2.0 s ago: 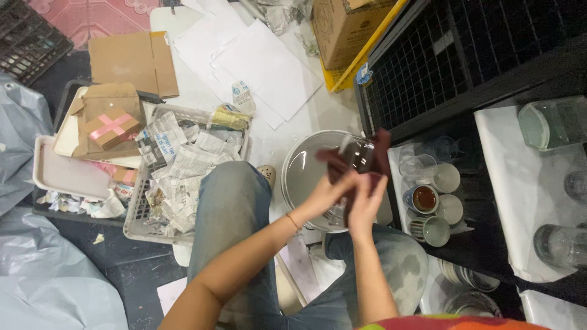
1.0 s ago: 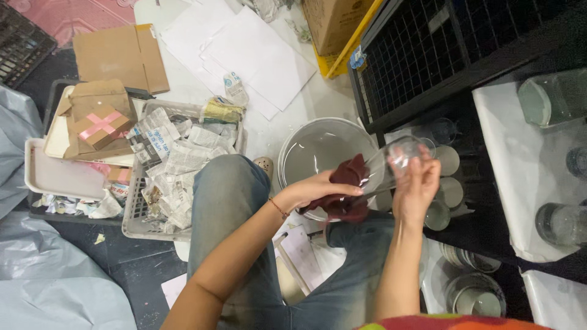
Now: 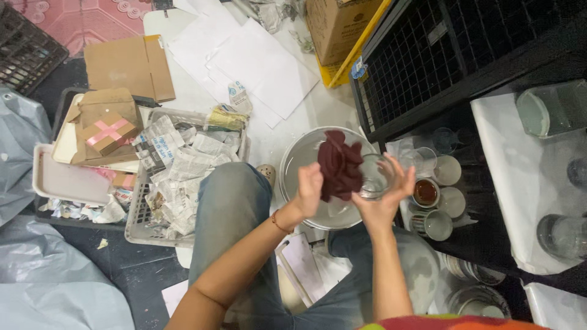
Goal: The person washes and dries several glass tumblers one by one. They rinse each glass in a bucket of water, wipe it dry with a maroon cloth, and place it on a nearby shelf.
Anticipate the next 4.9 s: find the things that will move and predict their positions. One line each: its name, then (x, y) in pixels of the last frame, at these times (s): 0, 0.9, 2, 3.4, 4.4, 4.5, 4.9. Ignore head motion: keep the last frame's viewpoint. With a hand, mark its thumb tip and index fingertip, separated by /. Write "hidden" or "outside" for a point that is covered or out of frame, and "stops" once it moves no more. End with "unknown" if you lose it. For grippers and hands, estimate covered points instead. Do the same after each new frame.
tall clear glass tumbler: (371, 176) (336, 163) (332, 163) (321, 184) (316, 178) (317, 179) (319, 172)
maroon cloth: (339, 166) (358, 177) (383, 179) (319, 179) (310, 169) (312, 168) (319, 165)
left hand: (315, 161)/(342, 162) (344, 189)/(321, 160) (292, 129)/(299, 127) (318, 143)/(325, 151) (304, 139)/(314, 146) (305, 140)/(312, 145) (312, 136)/(300, 123)
right hand: (350, 185)/(413, 167) (342, 183)/(373, 176) (385, 195)/(395, 181) (318, 197)/(320, 181) (315, 196)/(316, 168) (318, 189)/(315, 164) (321, 169)/(317, 147)

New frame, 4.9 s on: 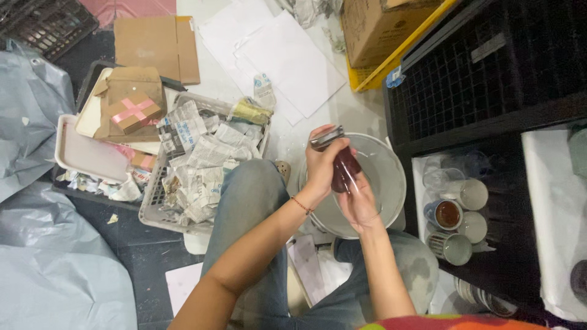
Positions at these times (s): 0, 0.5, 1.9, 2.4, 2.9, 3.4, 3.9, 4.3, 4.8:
tall clear glass tumbler: (346, 177) (322, 167) (327, 173) (336, 169) (349, 173) (348, 172) (352, 184) (349, 183) (383, 176)
maroon cloth: (345, 171) (328, 182) (329, 195) (399, 197) (386, 192) (364, 197) (385, 197) (383, 203) (391, 206)
left hand: (344, 140)/(333, 125) (318, 125)/(321, 129) (324, 130)/(329, 134) (316, 123)/(322, 132) (332, 136)/(337, 138) (333, 140)/(330, 128) (341, 147)/(343, 151) (343, 149)/(348, 149) (358, 146)/(362, 140)
right hand: (347, 174)/(345, 152) (340, 207)/(328, 192) (325, 218)/(323, 185) (402, 217)/(415, 185) (369, 186)/(395, 179) (364, 186)/(372, 180) (381, 200)/(392, 188) (370, 212)/(386, 201) (389, 199)/(397, 195)

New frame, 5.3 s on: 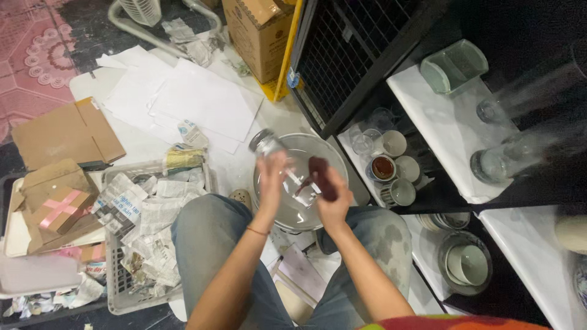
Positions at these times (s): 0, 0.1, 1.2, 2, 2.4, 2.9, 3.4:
tall clear glass tumbler: (289, 170) (303, 149) (320, 202) (474, 208) (575, 163) (581, 129) (581, 143)
maroon cloth: (322, 179) (334, 170) (357, 177) (408, 241) (421, 207) (413, 222) (407, 235)
left hand: (278, 154)/(275, 143) (320, 186)/(275, 144) (300, 203)/(319, 188) (458, 180)/(449, 184) (518, 209)/(523, 143) (532, 164)/(536, 110) (467, 204)/(469, 150)
right hand: (315, 187)/(328, 172) (327, 173)/(344, 164) (360, 178)/(364, 172) (424, 221)/(497, 221) (467, 184)/(495, 174) (426, 206)/(472, 190) (436, 225)/(424, 220)

